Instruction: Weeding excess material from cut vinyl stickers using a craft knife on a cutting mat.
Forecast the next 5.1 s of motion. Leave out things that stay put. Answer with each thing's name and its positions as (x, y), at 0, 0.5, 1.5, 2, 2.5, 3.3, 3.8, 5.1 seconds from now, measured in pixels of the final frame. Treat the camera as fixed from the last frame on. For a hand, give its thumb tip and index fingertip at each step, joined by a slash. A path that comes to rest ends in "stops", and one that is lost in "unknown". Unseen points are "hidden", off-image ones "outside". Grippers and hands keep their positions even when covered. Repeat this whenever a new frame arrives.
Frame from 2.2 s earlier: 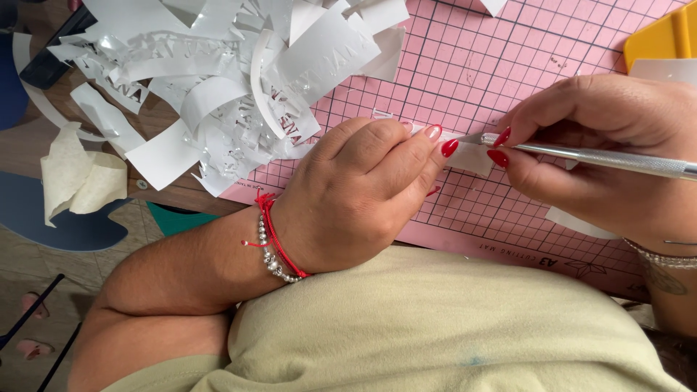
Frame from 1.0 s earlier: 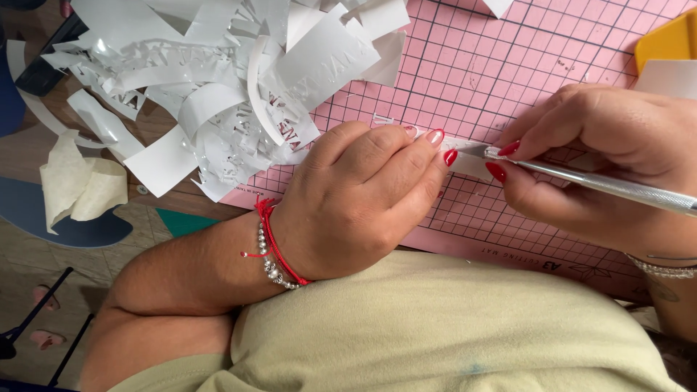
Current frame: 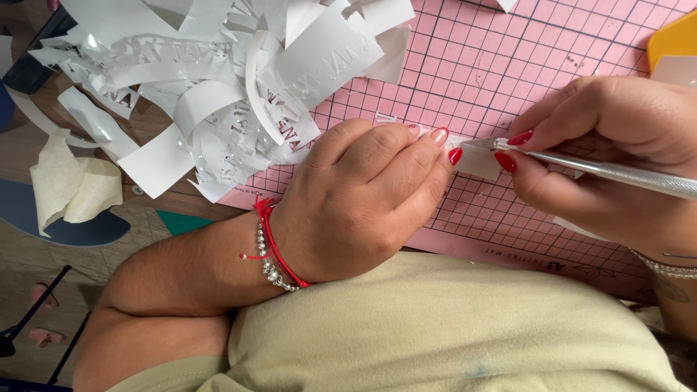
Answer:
silver craft knife: (599, 169) (601, 172) (591, 187) (586, 181) (591, 172) (638, 165) (622, 178) (606, 180)
left hand: (433, 163)/(445, 161) (443, 167)/(451, 165) (434, 164)/(425, 171) (429, 161)/(422, 176) (438, 163)/(440, 160) (441, 170)/(458, 156) (440, 173)/(457, 154) (447, 166)/(459, 151)
right hand: (501, 161)/(534, 149) (503, 158)/(532, 151) (484, 172)/(532, 169) (488, 171)/(532, 164) (494, 161)/(534, 153) (541, 163)/(589, 144) (516, 164)/(562, 160) (498, 158)/(536, 159)

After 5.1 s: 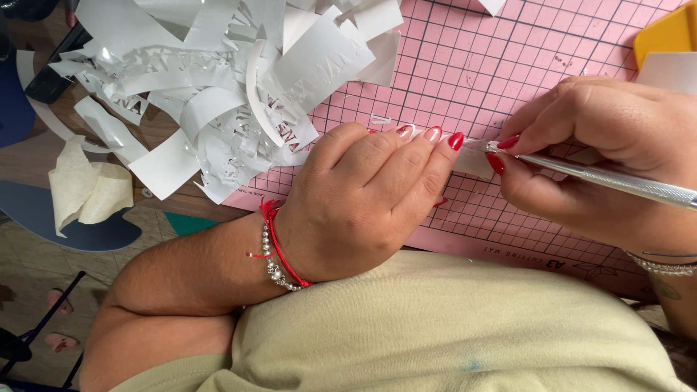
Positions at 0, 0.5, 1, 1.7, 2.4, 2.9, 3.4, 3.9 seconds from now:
silver craft knife: (594, 175) (614, 162) (633, 160) (614, 178) (603, 192) stops
left hand: (438, 164)/(449, 149) (448, 163)/(439, 156) (438, 164)/(450, 153) (451, 167)/(459, 156) stops
right hand: (490, 156)/(525, 156) (516, 166)/(561, 148) (533, 164)/(585, 156) (515, 158)/(566, 166) (519, 151)/(544, 170) (520, 151)/(544, 170) stops

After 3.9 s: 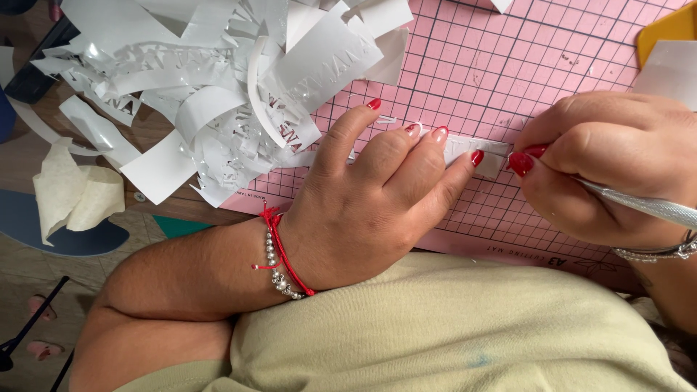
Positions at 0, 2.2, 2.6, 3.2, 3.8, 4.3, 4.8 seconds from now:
silver craft knife: (610, 194) hidden outside (659, 295) (595, 247) (583, 253) (573, 259)
left hand: (461, 168)/(472, 158) (426, 202)/(431, 122) (406, 206)/(420, 169) (448, 214)/(465, 165) (442, 190)/(455, 153) (441, 180)/(448, 152) (430, 173)/(441, 146)

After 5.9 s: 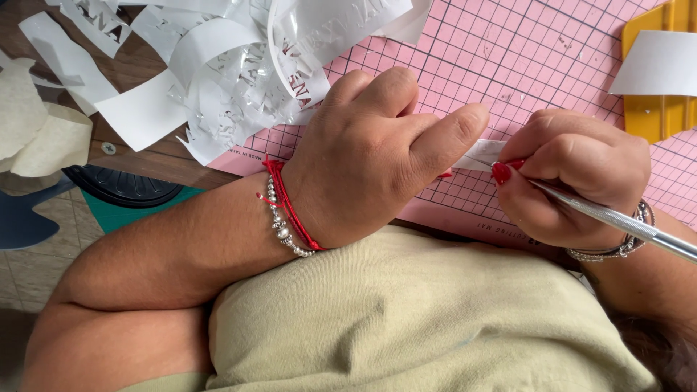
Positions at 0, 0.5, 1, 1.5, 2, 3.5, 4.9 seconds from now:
white lettered vinyl strip: (479, 155) (479, 155) (479, 155) (479, 155) (479, 155) (479, 155) (494, 151)
left hand: (438, 126)/(479, 115) (441, 125)/(474, 120) (439, 125)/(465, 130) (439, 123)/(463, 131) (459, 132)/(458, 143) (462, 136)/(447, 146) (469, 162)/(457, 122)

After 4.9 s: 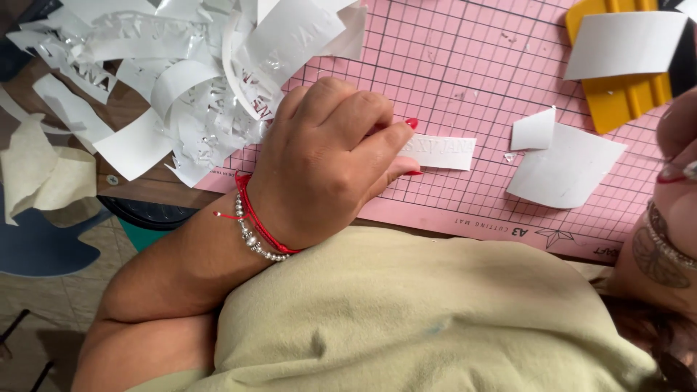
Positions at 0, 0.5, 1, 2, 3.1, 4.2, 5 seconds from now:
silver craft knife: hidden outside outside outside outside (507, 164) (500, 206)
white lettered vinyl strip: (438, 151) (450, 173) (463, 183) hidden hidden hidden hidden
white square vinyl sheet: (566, 167) (566, 167) (566, 167) (566, 167) (482, 148) (437, 95) (451, 110)
left hand: (423, 163)/(400, 128) (420, 178)/(419, 139) (420, 176)/(426, 149) unknown

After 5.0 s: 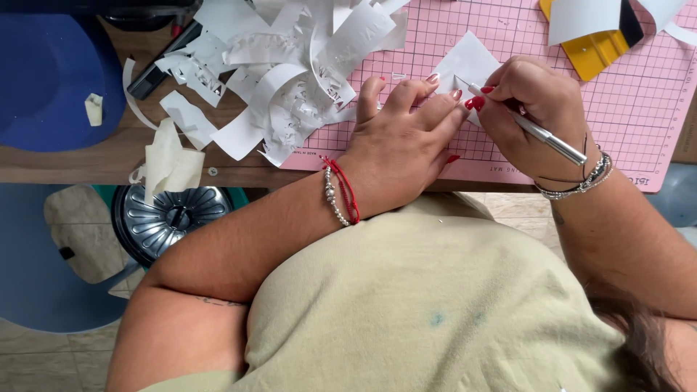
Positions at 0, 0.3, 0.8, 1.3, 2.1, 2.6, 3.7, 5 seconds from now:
silver craft knife: (528, 126) (544, 135) (580, 153) (589, 150) (509, 93) (589, 62) hidden (544, 80)
white square vinyl sheet: (466, 68) (466, 68) (466, 68) (466, 68) (455, 88) (504, 40) hidden hidden
white rectangular vinyl piece: hidden hidden hidden hidden hidden (435, 149) (503, 78) (467, 69)
left hand: (453, 151)/(462, 108) (457, 156)/(469, 107) (457, 157)/(467, 110) (456, 159)/(466, 114) (461, 140)/(455, 123) (446, 186)/(457, 130) (481, 122)/(506, 44) (498, 113)/(495, 112)
right hand: (487, 100)/(500, 103) (501, 110)/(517, 115) (528, 131)/(544, 134) (531, 133)/(554, 134) (472, 113)/(502, 77) (527, 67)/(585, 38) outside (480, 83)/(510, 78)

